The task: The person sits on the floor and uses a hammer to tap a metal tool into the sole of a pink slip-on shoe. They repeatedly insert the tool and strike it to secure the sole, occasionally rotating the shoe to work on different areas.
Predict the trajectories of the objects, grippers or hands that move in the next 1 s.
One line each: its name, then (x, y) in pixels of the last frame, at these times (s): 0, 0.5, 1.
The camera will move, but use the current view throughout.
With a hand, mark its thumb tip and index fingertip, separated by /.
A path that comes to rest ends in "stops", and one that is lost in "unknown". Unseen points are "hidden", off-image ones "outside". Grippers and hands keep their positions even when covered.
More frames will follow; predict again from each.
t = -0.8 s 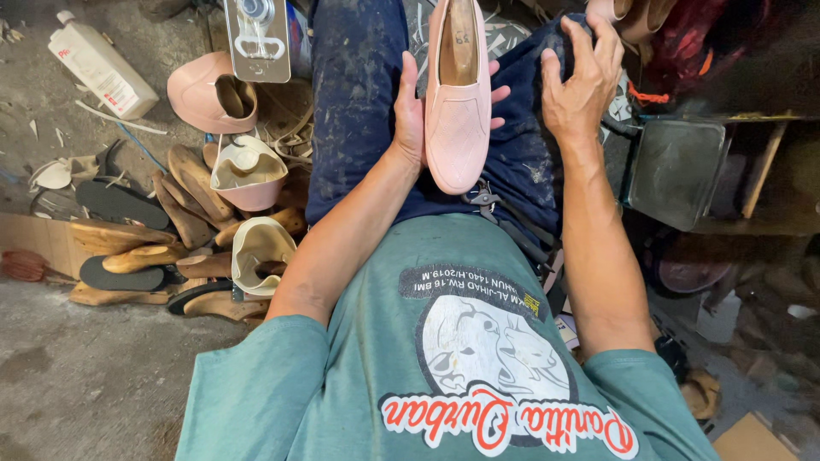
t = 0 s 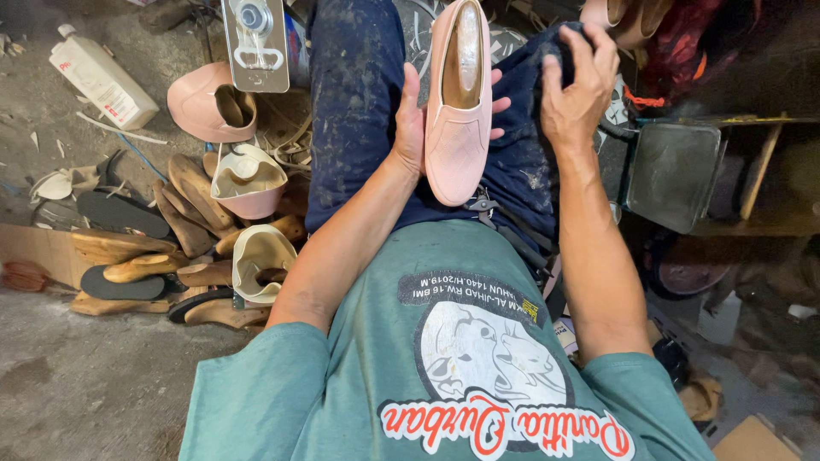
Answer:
pink slip-on shoe on a wooden last: (457, 105) (448, 90) (445, 98)
left hand: (407, 75)/(489, 71) (410, 73)/(472, 73) (399, 73)/(470, 63)
right hand: (560, 61)/(571, 36) (516, 229)/(534, 230) (514, 239)/(535, 235)

